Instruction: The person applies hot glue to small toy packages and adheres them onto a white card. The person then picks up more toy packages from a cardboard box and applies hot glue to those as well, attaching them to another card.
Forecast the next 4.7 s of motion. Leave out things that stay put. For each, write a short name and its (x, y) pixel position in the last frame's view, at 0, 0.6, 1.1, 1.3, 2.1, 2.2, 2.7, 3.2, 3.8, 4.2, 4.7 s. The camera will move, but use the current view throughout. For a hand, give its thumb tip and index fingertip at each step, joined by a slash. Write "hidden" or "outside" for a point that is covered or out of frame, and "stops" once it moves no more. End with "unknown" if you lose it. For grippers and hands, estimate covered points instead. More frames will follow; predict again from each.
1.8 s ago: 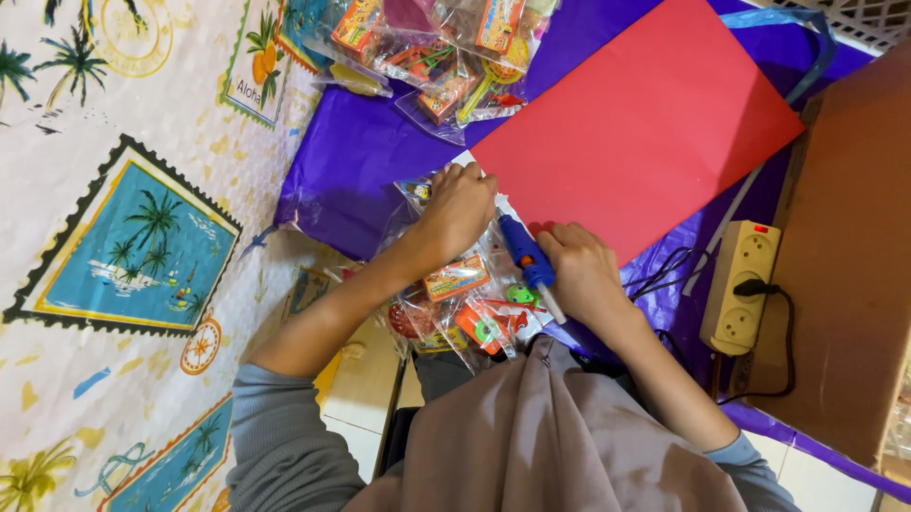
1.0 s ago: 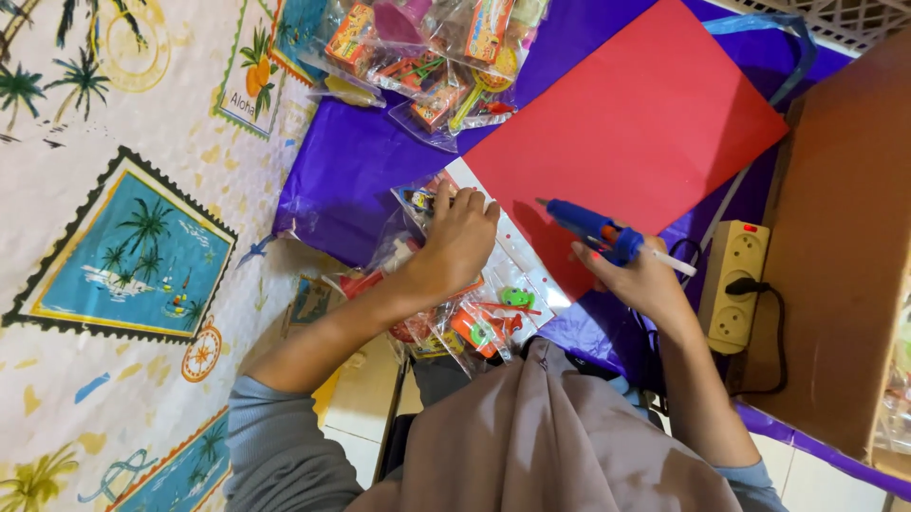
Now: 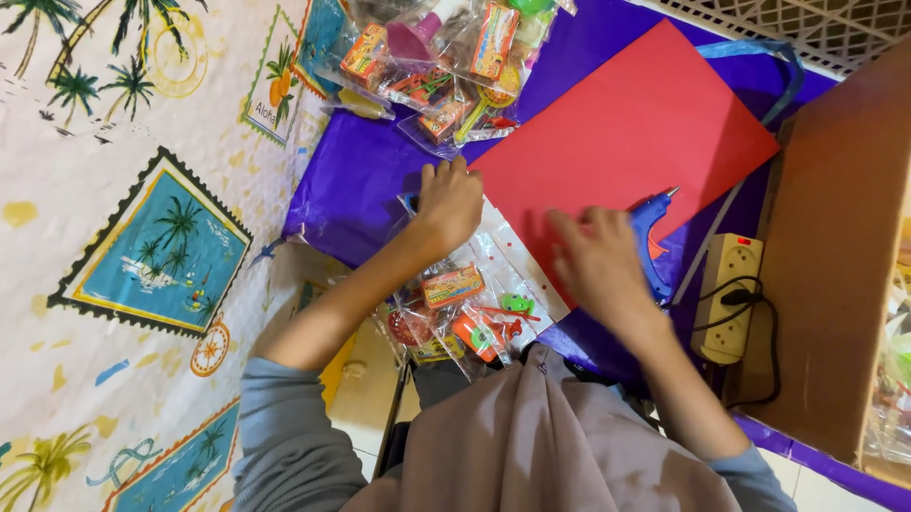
left hand: (478, 199)/(470, 187) (488, 202)/(472, 179) (485, 203)/(473, 179) (486, 203)/(474, 178) (487, 204)/(474, 182) (499, 210)/(491, 188) (550, 253)/(558, 267) (567, 365)/(586, 344) (499, 230)/(497, 217) (497, 229)/(492, 212) (507, 224)/(488, 221)
right hand: (561, 252)/(551, 218) (509, 250)/(499, 224) (519, 256)/(527, 207) (523, 268)/(519, 222) (539, 235)/(536, 240) (557, 233)/(548, 237) (572, 253)/(572, 252) (567, 265)/(562, 254) (559, 293)/(540, 260) (555, 292)/(537, 253) (539, 283)/(519, 248)

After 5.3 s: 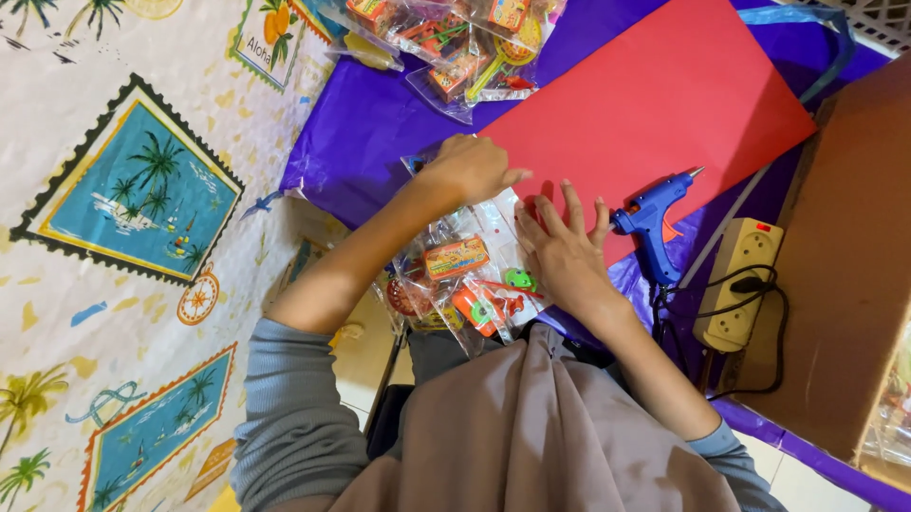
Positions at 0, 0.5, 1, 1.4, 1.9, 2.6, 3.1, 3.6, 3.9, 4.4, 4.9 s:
toy packet with red skateboard: hidden hidden hidden hidden hidden hidden (839, 308) (839, 308) (876, 304) (884, 306) (863, 305)
left hand: (525, 176)/(493, 180) (512, 220)/(506, 200) (500, 205)/(510, 196) (509, 195)/(510, 192) (528, 187)/(509, 181) (535, 188)/(503, 187) (827, 286)/(904, 257) (836, 337)/outside (850, 349)/outside (853, 354)/outside (828, 346)/(892, 313)
right hand: (539, 255)/(520, 213) (538, 252)/(523, 214) (539, 263)/(526, 219) (539, 263)/(527, 219) (535, 253)/(527, 218) (635, 349)/(632, 302) outside (855, 409)/(851, 328) outside outside outside

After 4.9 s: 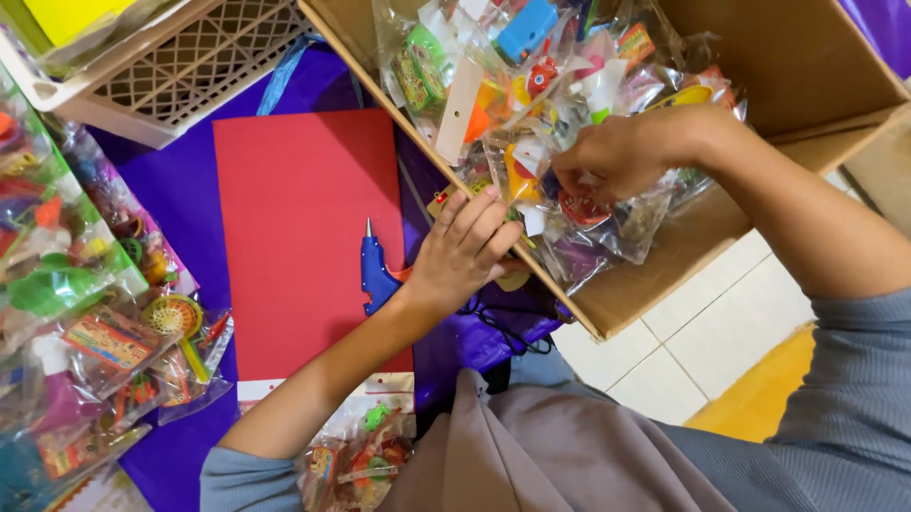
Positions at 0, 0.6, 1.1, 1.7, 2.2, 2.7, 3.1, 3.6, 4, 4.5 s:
toy packet with red skateboard: (532, 178) (533, 176) (552, 168) (600, 120) (591, 101) stops
left hand: (531, 259)/(518, 218) (517, 229)/(518, 226) (514, 253)/(513, 220) (529, 260)/(518, 212) (530, 258)/(522, 213) (529, 255)/(518, 218) (529, 255)/(519, 218) (533, 263)/(522, 223) (533, 274)/(522, 228) (534, 287)/(525, 232)
right hand: (600, 204)/(584, 197) (540, 194)/(587, 196) (608, 163)/(640, 175) (599, 194)/(586, 159) (617, 192)/(590, 167) (605, 259)/(587, 264) (611, 245)/(613, 242) (598, 249)/(594, 237) (603, 250)/(593, 239) (598, 242)/(594, 231)

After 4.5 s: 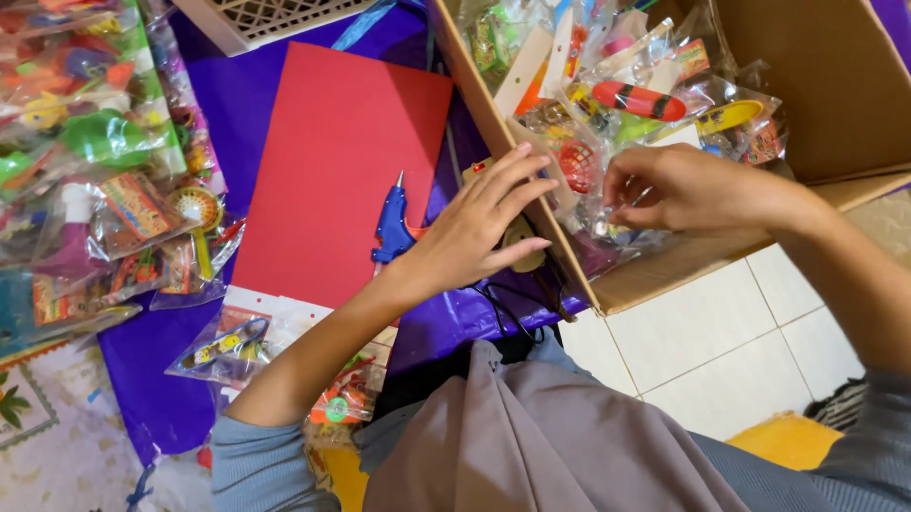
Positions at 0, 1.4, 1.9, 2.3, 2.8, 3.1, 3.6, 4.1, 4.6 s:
blue hot glue gun: (394, 225) (394, 225) (394, 225) (394, 225) (394, 225) (394, 225) (394, 225) (397, 227) (376, 240)
small clear packet with tiny toy: (605, 220) (345, 320) (347, 311) (331, 321) (334, 332) (333, 341) (323, 380) (226, 337) (274, 346)
left hand: (548, 243)/(555, 183) (365, 340)/(366, 318) (365, 338)/(341, 319) (324, 354)/(281, 325) (325, 363)/(279, 331) (333, 369)/(307, 348) (290, 352)/(259, 333) (203, 320)/(213, 320) (293, 332)/(299, 311)
right hand: (616, 221)/(614, 211) (387, 340)/(357, 288) (392, 331)/(370, 271) (372, 324)/(354, 293) (357, 331)/(350, 331) (360, 323)/(350, 328) (349, 353)/(337, 366) (417, 266)/(403, 215) (382, 286)/(360, 257)

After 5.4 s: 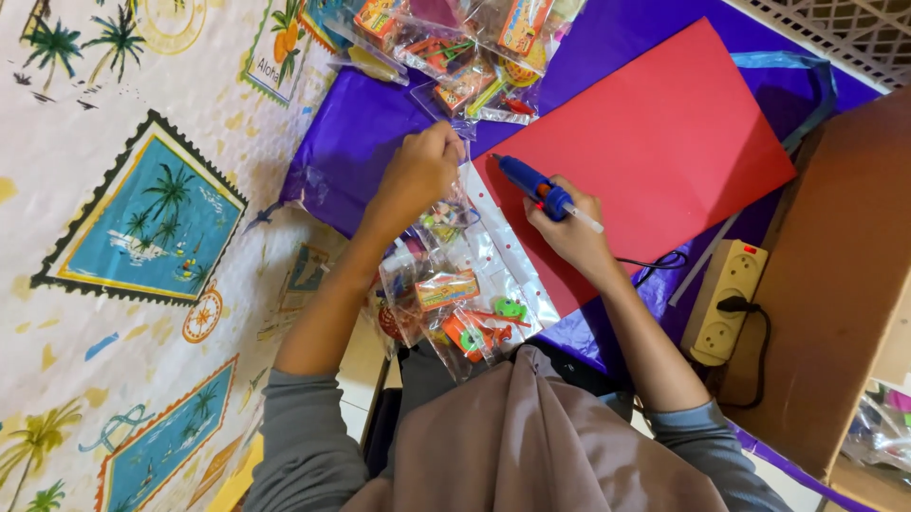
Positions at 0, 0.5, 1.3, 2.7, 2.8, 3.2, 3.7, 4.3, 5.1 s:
blue hot glue gun: (538, 188) (529, 185) (529, 185) (557, 191) (555, 189) (542, 194) (543, 197) (547, 200) (572, 199)
small clear packet with tiny toy: (448, 210) (450, 216) (452, 217) (473, 203) (481, 200) (490, 195) (495, 198) stops
left hand: (458, 146)/(460, 153) (452, 160)/(451, 157) (458, 161)/(452, 157) (476, 161)/(489, 162) (479, 164)/(490, 163) (480, 173)/(489, 164) (485, 168)/(488, 163) (487, 168)/(489, 163) (493, 176)/(490, 172)
right hand: (527, 208)/(539, 203) (522, 208)/(531, 196) (519, 205)/(529, 195) (539, 214)/(552, 218) (532, 212)/(544, 209) (528, 216)/(541, 213) (535, 218)/(542, 214) (534, 215)/(545, 219) (533, 196)/(540, 212)

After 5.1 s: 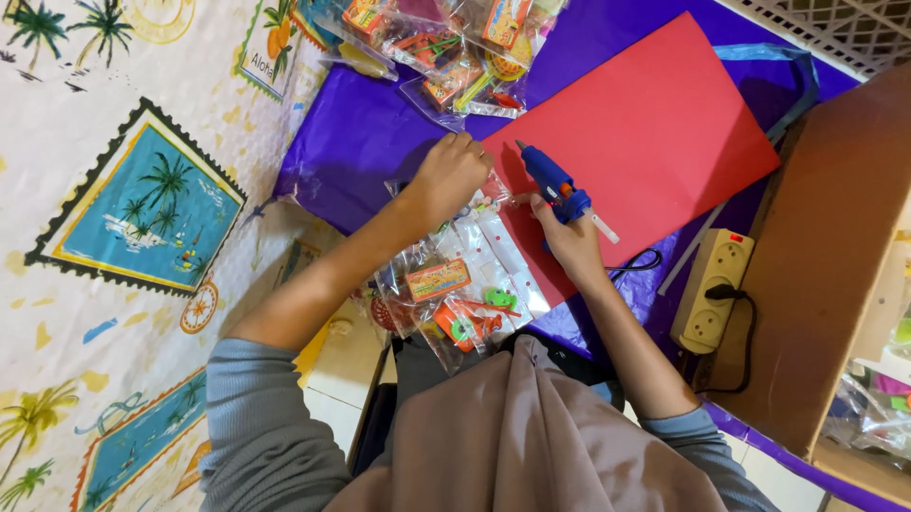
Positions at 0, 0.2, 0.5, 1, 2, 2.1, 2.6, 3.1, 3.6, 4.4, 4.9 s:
blue hot glue gun: (555, 185) (555, 185) (570, 182) (559, 196) (523, 190) (523, 190) (527, 189) (528, 189) (576, 223) (580, 208) (578, 206)
small clear packet with tiny toy: (488, 191) (492, 197) (492, 198) (472, 176) (461, 170) (461, 170) (464, 171) (464, 176) (487, 183) (493, 190) (493, 190)
left hand: (482, 168)/(479, 164) (506, 199)/(491, 178) (495, 203)/(490, 179) (489, 166)/(482, 155) (488, 148)/(480, 136) (489, 148)/(481, 138) (489, 149)/(481, 141) (486, 155)/(485, 146) (486, 202)/(488, 167) (496, 205)/(486, 171) (501, 184)/(489, 178)
right hand: (518, 183)/(525, 199) (527, 191)/(533, 199) (540, 192)/(545, 205) (530, 211)/(554, 226) (517, 212)/(528, 202) (517, 211)/(529, 203) (518, 213)/(530, 203) (521, 214)/(535, 209) (568, 252)/(592, 251) (564, 235)/(586, 243) (561, 228)/(579, 243)

